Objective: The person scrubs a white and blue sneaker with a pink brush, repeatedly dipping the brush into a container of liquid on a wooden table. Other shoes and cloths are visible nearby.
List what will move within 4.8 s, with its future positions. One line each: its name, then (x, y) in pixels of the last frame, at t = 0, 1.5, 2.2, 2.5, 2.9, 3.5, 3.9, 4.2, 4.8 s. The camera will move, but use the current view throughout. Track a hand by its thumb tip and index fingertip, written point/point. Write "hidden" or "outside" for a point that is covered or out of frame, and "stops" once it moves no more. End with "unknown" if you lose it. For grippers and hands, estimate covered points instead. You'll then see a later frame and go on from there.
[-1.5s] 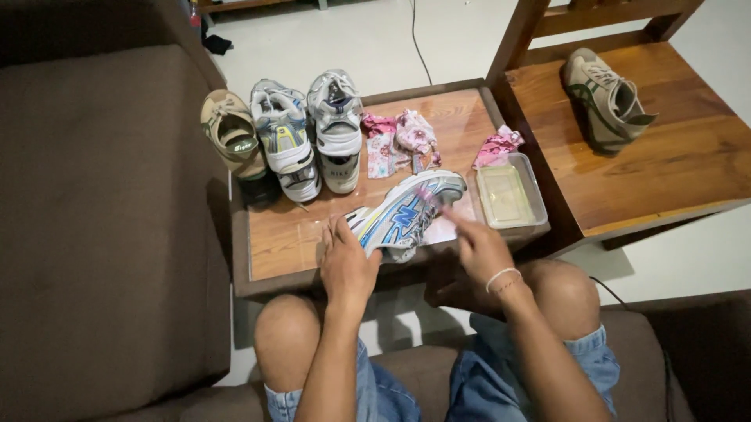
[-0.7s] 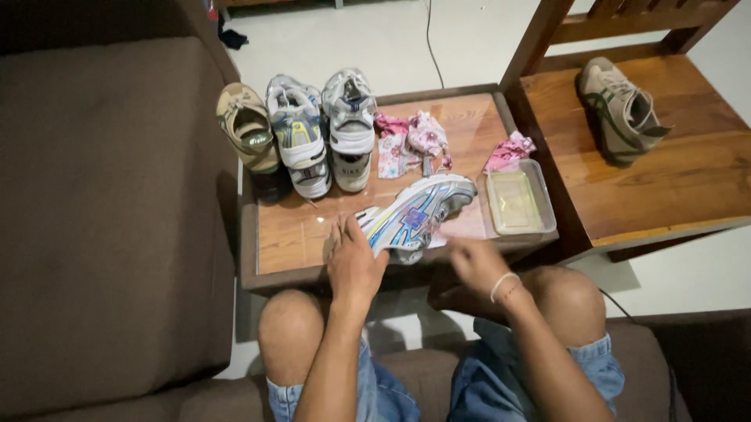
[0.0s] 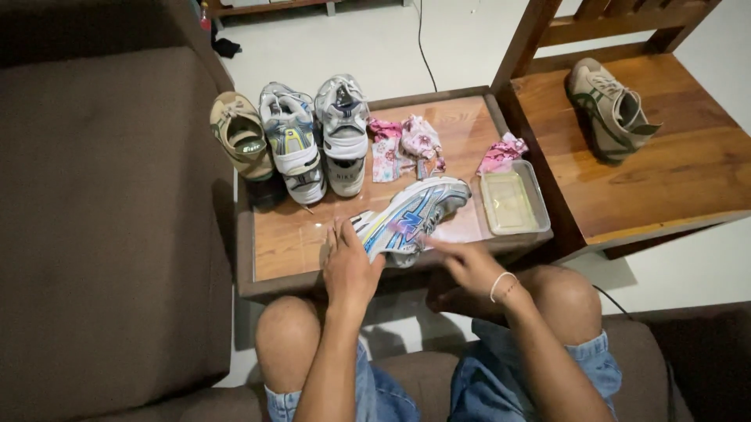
pink brush: (418, 237) (471, 202) (524, 210) (515, 194) (447, 216) (405, 237) (423, 215) (411, 244) (396, 255)
left hand: (381, 257)/(345, 221) (382, 266)/(347, 226) (385, 268)/(349, 228) (386, 270)/(349, 229) (384, 267)/(348, 227) (383, 272)/(349, 228) (384, 270)/(349, 225) (386, 265)/(333, 233) (384, 266)/(329, 238)
right hand: (449, 262)/(428, 246) (473, 234)/(469, 210) (522, 242)/(519, 220) (517, 233)/(517, 201) (457, 245)/(446, 231) (439, 261)/(416, 240) (444, 255)/(427, 237) (438, 267)/(418, 253) (432, 278)/(403, 257)

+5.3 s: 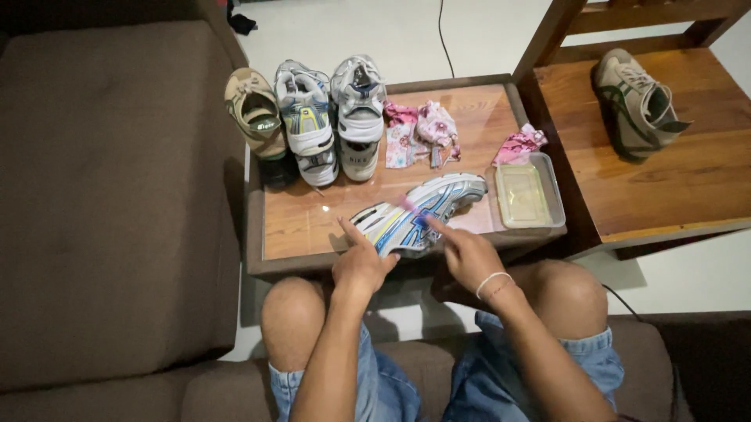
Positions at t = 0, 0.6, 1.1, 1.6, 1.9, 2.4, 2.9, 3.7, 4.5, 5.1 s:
pink brush: (420, 216) (459, 199) (442, 216) (457, 198) (479, 200) (452, 212) (487, 202) (443, 227) (458, 209) (439, 220)
right hand: (448, 248)/(428, 225) (481, 236)/(470, 211) (466, 248)/(446, 221) (476, 240)/(466, 209) (489, 235)/(484, 208) (466, 245)/(456, 218) (489, 235)/(487, 209) (471, 260)/(457, 239) (471, 254)/(460, 223) (459, 253)/(445, 234)

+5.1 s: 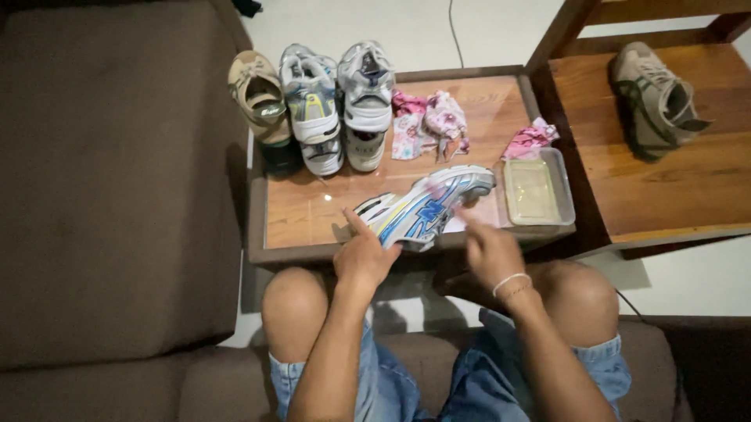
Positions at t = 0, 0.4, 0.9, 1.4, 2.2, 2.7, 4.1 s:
pink brush: (449, 204) (450, 197) (441, 211) (426, 234) (419, 205) (409, 215) (431, 222)
left hand: (399, 245)/(345, 211) (399, 245)/(345, 208) (399, 248)/(345, 210) (399, 248)/(345, 211) (402, 252)/(346, 208) (401, 267)/(342, 212) (397, 260)/(346, 224)
right hand: (468, 238)/(455, 218) (472, 235)/(455, 207) (463, 244)/(448, 226) (453, 256)/(430, 235) (447, 239)/(425, 214) (437, 241)/(423, 233) (460, 246)/(443, 235)

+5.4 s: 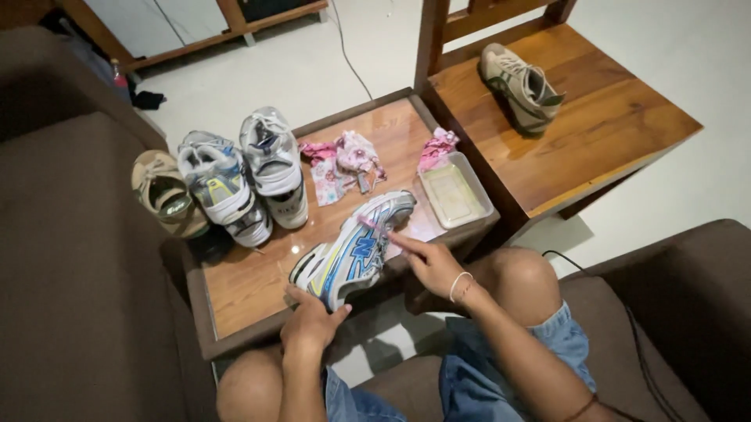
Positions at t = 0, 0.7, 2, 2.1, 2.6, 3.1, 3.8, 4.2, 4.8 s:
pink brush: (380, 229) (451, 204) (333, 277) (346, 243) (324, 278) (384, 216) (390, 234) (409, 222) (362, 273)
right hand: (407, 253)/(388, 235) (463, 233)/(455, 208) (372, 290)/(345, 278) (378, 268)/(352, 248) (363, 290)/(335, 276) (412, 246)/(391, 226) (410, 262)/(394, 241) (426, 252)/(413, 230) (396, 290)/(373, 276)

